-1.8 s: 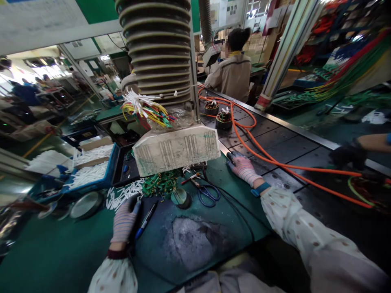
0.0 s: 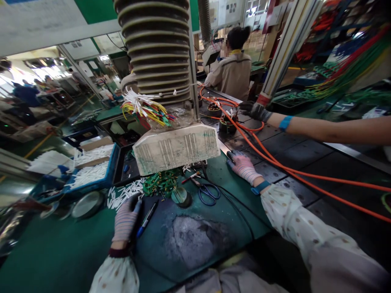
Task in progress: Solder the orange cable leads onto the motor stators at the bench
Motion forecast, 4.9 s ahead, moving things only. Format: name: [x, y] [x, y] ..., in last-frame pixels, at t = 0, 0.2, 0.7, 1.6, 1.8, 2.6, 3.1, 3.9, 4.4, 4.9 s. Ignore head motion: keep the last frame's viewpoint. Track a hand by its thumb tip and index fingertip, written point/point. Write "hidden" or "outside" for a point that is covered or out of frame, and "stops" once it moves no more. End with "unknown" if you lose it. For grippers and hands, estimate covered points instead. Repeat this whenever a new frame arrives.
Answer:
copper-wound stator with orange cable: [214, 109] [214, 109] [214, 109] [214, 109] [214, 109] [214, 109] [214, 109] [214, 109] [227, 106] [245, 123]
long orange cable: [278, 164] [278, 164] [278, 164] [278, 164] [278, 164] [276, 140] [258, 147] [298, 226] stops
right hand: [228, 161]/[228, 153] [228, 161]/[228, 153] [228, 161]/[228, 153] [228, 161]/[227, 153] [229, 159]/[227, 152] [277, 126]/[265, 134] [245, 140]/[243, 135] [223, 135]/[223, 128] [224, 116]/[228, 116] [242, 132]/[247, 132]

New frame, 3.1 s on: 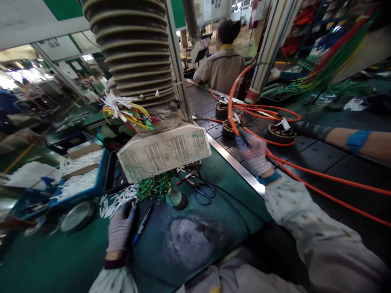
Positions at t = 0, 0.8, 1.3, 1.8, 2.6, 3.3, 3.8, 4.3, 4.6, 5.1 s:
copper-wound stator with orange cable: [223, 110] [223, 110] [219, 108] [238, 124] [244, 195] [186, 251] [185, 255] [195, 241] stops
long orange cable: [247, 145] [274, 235] stops
right hand: [236, 138]/[234, 133] [215, 133]/[214, 126] [215, 114]/[219, 114] [234, 129]/[238, 129] [248, 215]/[246, 200] [209, 249]/[202, 245] [197, 231]/[198, 224] [182, 197]/[188, 191] [181, 203]/[184, 195] [212, 256]/[211, 250]

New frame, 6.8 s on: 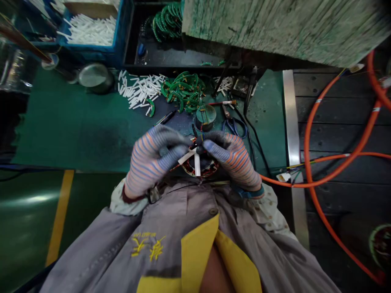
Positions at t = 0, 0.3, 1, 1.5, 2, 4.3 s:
copper-wound stator with orange cable: [200, 160] [198, 158] [199, 157] [199, 157] [201, 158] [194, 148]
small white insulating sleeve: hidden hidden [194, 110] [198, 116] [208, 143] [199, 133]
left hand: [189, 146]/[187, 143] [187, 179]/[193, 182] [201, 109]/[199, 105] [209, 117]/[201, 116] [216, 146]/[204, 145] [202, 118]/[197, 122]
right hand: [199, 141]/[197, 144] [197, 143]/[197, 149] [201, 126]/[200, 130] [203, 126]/[200, 132] [200, 168]/[205, 147] unknown

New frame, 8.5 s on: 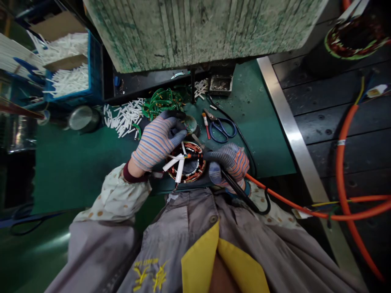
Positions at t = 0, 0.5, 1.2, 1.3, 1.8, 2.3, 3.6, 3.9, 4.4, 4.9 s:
black soldering iron: [217, 164] [202, 139] [215, 162] [215, 162] [214, 141] [201, 136] [215, 158] [213, 157] [214, 157] [237, 154]
right hand: [209, 164]/[201, 158] [199, 137]/[191, 128] [208, 161]/[203, 158] [207, 160]/[202, 157] [206, 142]/[199, 136] [196, 135]/[192, 128] [208, 156]/[202, 153] [207, 156]/[200, 153] [208, 156]/[200, 154] [235, 157]/[227, 147]

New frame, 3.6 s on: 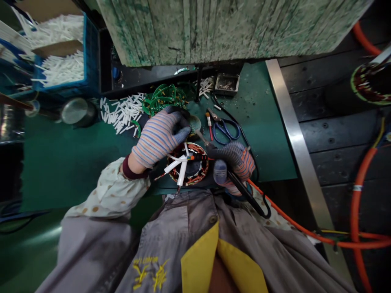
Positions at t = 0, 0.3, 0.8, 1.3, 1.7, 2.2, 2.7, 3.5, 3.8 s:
copper-wound stator with orange cable: [188, 164] [188, 164] [188, 164] [188, 165] [187, 163] [186, 165] [194, 165] [238, 173] [359, 151]
black soldering iron: [221, 163] [220, 162] [220, 161] [246, 160] [251, 98] [231, 89] stops
small white insulating sleeve: [187, 150] [187, 150] [187, 150] [187, 150] [187, 150] [187, 150] [195, 149] [251, 137] hidden
left hand: [187, 128]/[184, 128] [186, 126]/[184, 128] [183, 127]/[181, 126] [183, 126]/[182, 125] [187, 124]/[185, 124] [173, 130]/[177, 129] [157, 147]/[159, 139] [154, 147]/[156, 128] [145, 136]/[150, 123]
right hand: [214, 159]/[206, 156] [213, 159]/[205, 155] [213, 160]/[204, 156] [242, 162]/[234, 151] [242, 103]/[242, 95] [200, 142]/[198, 134] [196, 177]/[186, 176] [226, 184]/[239, 174] [330, 144]/[331, 157]

